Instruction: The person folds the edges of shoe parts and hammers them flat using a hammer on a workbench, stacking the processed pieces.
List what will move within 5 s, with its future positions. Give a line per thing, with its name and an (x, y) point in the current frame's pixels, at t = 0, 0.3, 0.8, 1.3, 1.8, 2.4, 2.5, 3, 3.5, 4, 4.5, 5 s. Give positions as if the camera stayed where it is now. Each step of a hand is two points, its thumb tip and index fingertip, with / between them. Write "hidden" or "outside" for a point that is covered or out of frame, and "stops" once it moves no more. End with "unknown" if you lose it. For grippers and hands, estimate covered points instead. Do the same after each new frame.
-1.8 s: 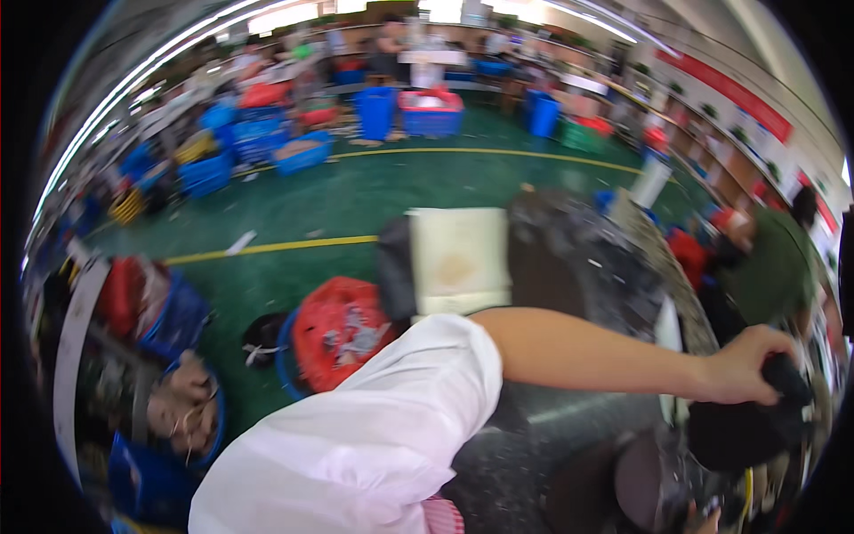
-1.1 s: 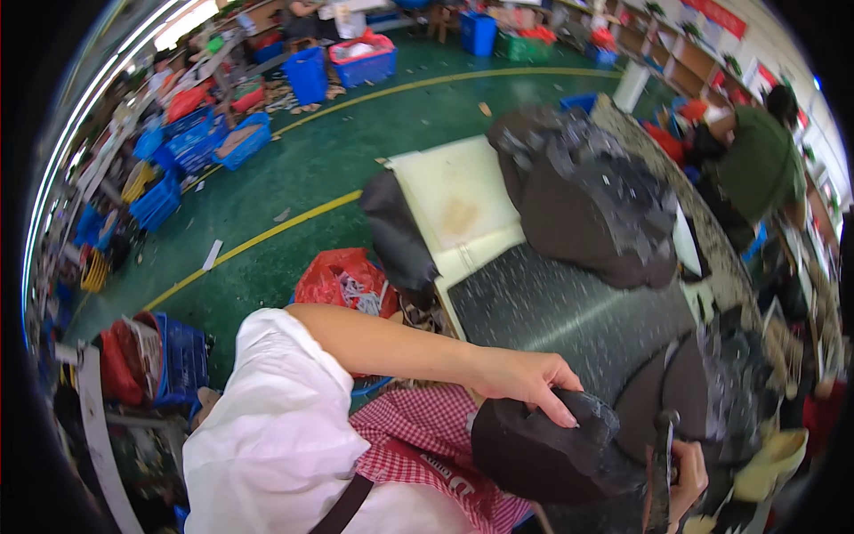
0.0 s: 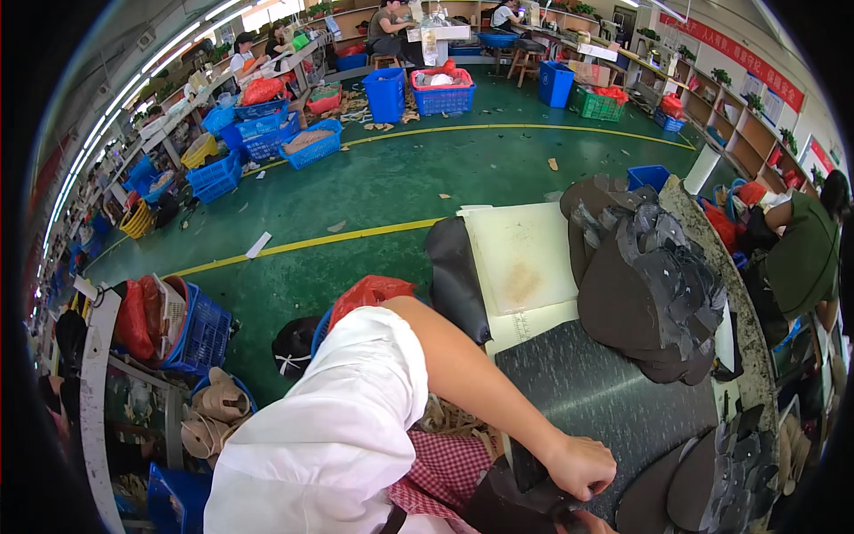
metal hammer with wooden handle: (571, 522) (592, 523) (603, 524) outside outside outside outside (612, 530) (613, 518) (642, 515) (635, 526) (624, 515)
dark brown shoe upper: (518, 505) (521, 505) (519, 504) (519, 525) (516, 517) (522, 513) (522, 513) (524, 517) (525, 517) (529, 513) (520, 496) (520, 496)
left hand: (574, 496)/(586, 493) (580, 490)/(591, 494) (577, 492)/(579, 486) (575, 500)/(582, 494) (555, 480)/(573, 482) (564, 474)/(582, 472) (558, 481)/(578, 477) (550, 475)/(572, 466) (533, 471)/(560, 462) (545, 471)/(568, 464) (572, 468)/(588, 465) (560, 464)/(577, 464)
right hand: outside/(574, 524) (586, 533)/(595, 520) (589, 524)/(599, 510) outside/(592, 520) (585, 533)/(609, 514) (581, 523)/(599, 508) (585, 524)/(602, 508) (588, 520)/(611, 485) (587, 511)/(610, 473) (612, 499)/(632, 481) (601, 508)/(620, 491) (584, 510)/(613, 475)

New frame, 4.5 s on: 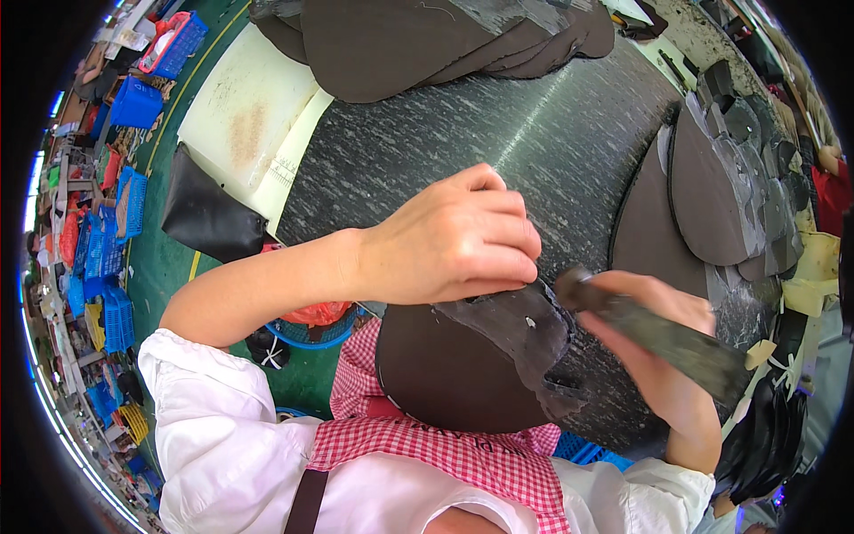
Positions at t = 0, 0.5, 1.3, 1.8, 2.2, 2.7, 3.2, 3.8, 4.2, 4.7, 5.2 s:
metal hammer with wooden handle: (651, 332) (624, 327) (619, 319) (617, 296) (724, 324) (758, 181) (752, 173) (755, 185) (732, 282) (586, 415) (644, 380)
dark brown shoe upper: (474, 358) (473, 361) (474, 363) (470, 354) (388, 135) (360, 68) stops
dark brown shoe upper: (714, 187) (714, 187) (714, 187) (714, 187) (714, 187) (677, 184) (688, 186) hidden (494, 392) (488, 399) (495, 394)
left hand: (507, 288)/(524, 275) (487, 294)/(508, 281) (486, 299)/(504, 273) (470, 313)/(484, 293) (329, 80)/(331, 72) (697, 144)/(704, 130) (712, 164)/(714, 149) (841, 245)/(807, 116) (516, 293)/(511, 282) (536, 313)/(551, 300) (505, 313)/(529, 303)
right hand: (587, 321)/(598, 288) (561, 341)/(569, 274) (562, 332)/(565, 269) (566, 296)/(558, 241) (684, 299)/(706, 271) (742, 170)/(751, 177) (740, 166)/(744, 171) (746, 182)/(748, 187) (678, 271)/(686, 244) (566, 398)/(560, 355) (591, 373)/(607, 332)

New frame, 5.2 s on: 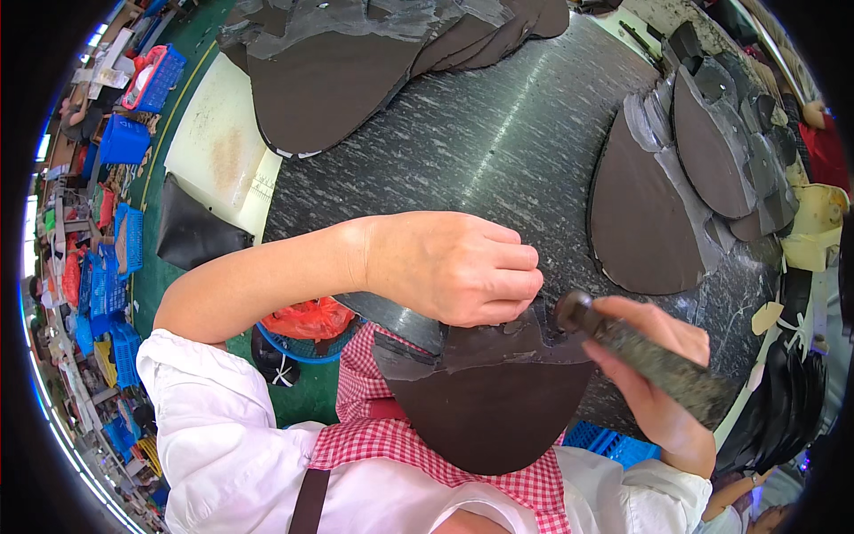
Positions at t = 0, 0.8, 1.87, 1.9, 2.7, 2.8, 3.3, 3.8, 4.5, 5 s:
metal hammer with wooden handle: (643, 358) (626, 349) (602, 334) (606, 328) (648, 320) (641, 307) (631, 291) (648, 283) (685, 265) (775, 176)
dark brown shoe upper: (487, 384) (484, 387) (496, 398) (498, 396) (505, 350) (503, 349) (507, 357) (513, 364) (442, 258) (341, 75)
dark brown shoe upper: (714, 147) (714, 147) (714, 147) (714, 147) (714, 147) (714, 147) (714, 147) (714, 147) (714, 147) (690, 153)
left hand: (493, 302)/(516, 290) (501, 305)/(523, 289) (473, 327)/(490, 307) (472, 330)/(489, 310) (528, 268)/(543, 256) (509, 266)/(521, 250) (493, 296)/(513, 268) (496, 322)/(514, 287) (387, 219)/(383, 223) (720, 144)/(736, 133)
right hand: (586, 356)/(598, 311) (579, 339)/(581, 295) (552, 333)/(542, 278) (550, 337)/(538, 282) (590, 314)/(595, 279) (585, 312)/(593, 278) (574, 291)/(576, 256) (584, 288)/(581, 233) (649, 253)/(658, 213) (757, 162)/(766, 168)

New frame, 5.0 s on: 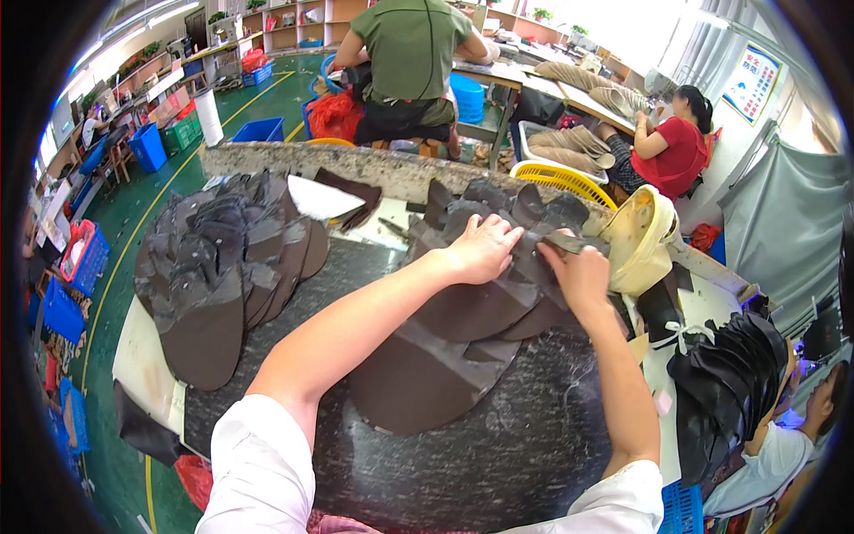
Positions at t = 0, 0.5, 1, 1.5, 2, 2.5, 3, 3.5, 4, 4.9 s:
metal hammer with wooden handle: (566, 243) (557, 238) (488, 363) (438, 483) (431, 466) (417, 460) (410, 455) (389, 449) (387, 448) (445, 418)
dark brown shoe upper: (474, 287) (439, 314) (349, 505) (335, 505) (343, 506) (347, 508) (351, 509) (346, 507) (342, 508) (328, 499)
left hand: (504, 258)/(517, 236) (369, 278)/(364, 253) (340, 450)/(343, 437) (346, 458)/(356, 448) (345, 463)/(354, 453) (342, 470)/(346, 458) (342, 478)/(348, 458) (327, 477)/(331, 457) (319, 477)/(316, 460) (336, 455)/(341, 441)
right hand: (541, 247)/(556, 243) (538, 242)/(551, 242) (448, 386)/(447, 365) (408, 489)/(391, 459) (401, 474)/(382, 442) (393, 461)/(373, 425) (382, 455)/(360, 422) (365, 462)/(346, 428) (360, 453)/(345, 431) (403, 423)/(394, 394)

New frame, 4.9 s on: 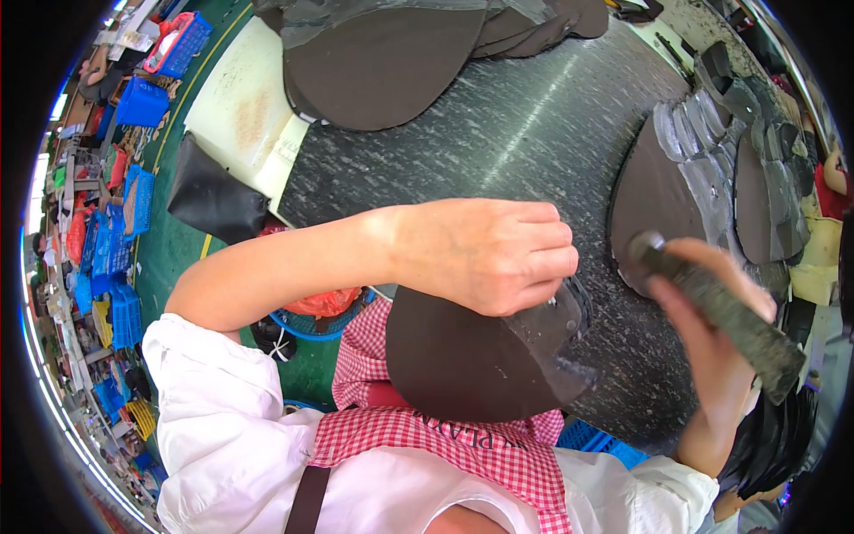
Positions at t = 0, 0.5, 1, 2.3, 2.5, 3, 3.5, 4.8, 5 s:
metal hammer with wooden handle: (718, 315) (659, 309) (650, 310) (694, 267) (782, 264) (793, 187) (785, 182) (729, 207) (734, 275)
dark brown shoe upper: (483, 344) (485, 347) (485, 348) (398, 166) (363, 83) stops
dark brown shoe upper: (763, 198) (763, 198) (763, 198) (763, 198) (763, 198) (737, 201) (832, 280) (662, 244) (487, 333)
left hand: (516, 280)/(539, 266) (506, 280)/(526, 267) (508, 284)/(534, 255) (339, 103)/(346, 96) (587, 94)/(607, 87) (748, 167)/(754, 158) (794, 158)/(805, 154) (601, 62)/(592, 58) (462, 251)/(458, 240)
right hand: (653, 286)/(669, 246) (597, 293)/(603, 258) (585, 303)/(592, 269) (673, 248)/(684, 222) (769, 242)/(777, 236) (781, 179)/(786, 184) (776, 174)/(783, 179) (699, 188)/(712, 172) (686, 241)/(701, 212)

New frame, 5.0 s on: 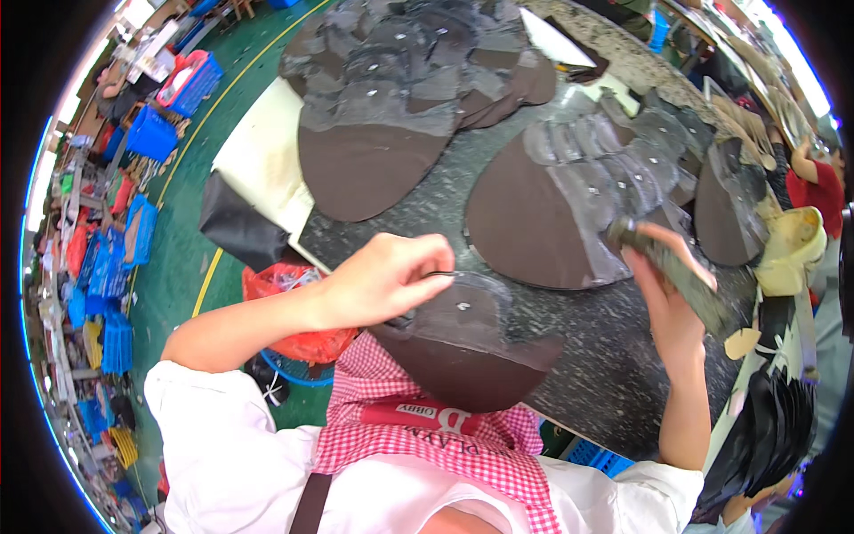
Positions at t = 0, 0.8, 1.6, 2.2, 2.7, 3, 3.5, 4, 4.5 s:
metal hammer with wooden handle: (673, 276) (551, 402) (566, 385) (556, 379) (554, 379) (553, 360) (542, 360) (532, 344) (572, 353)
dark brown shoe upper: (464, 344) (445, 372) (458, 376) (447, 370) (461, 379) (460, 371) (466, 370) (460, 367) (454, 369)
left hand: (444, 284)/(441, 275) (462, 330)/(477, 320) (438, 344)/(466, 327) (451, 334)/(471, 319) (439, 337)/(462, 327) (439, 339)/(458, 322) (427, 347)/(443, 323) (424, 333)/(433, 319) (474, 306)/(482, 295)
right hand: (625, 258)/(634, 232) (534, 386)/(518, 343) (529, 374)/(529, 327) (516, 373)/(514, 323) (511, 363)/(511, 329) (515, 350)/(508, 302) (511, 344)/(498, 296) (503, 336)/(479, 286) (530, 346)/(533, 317)

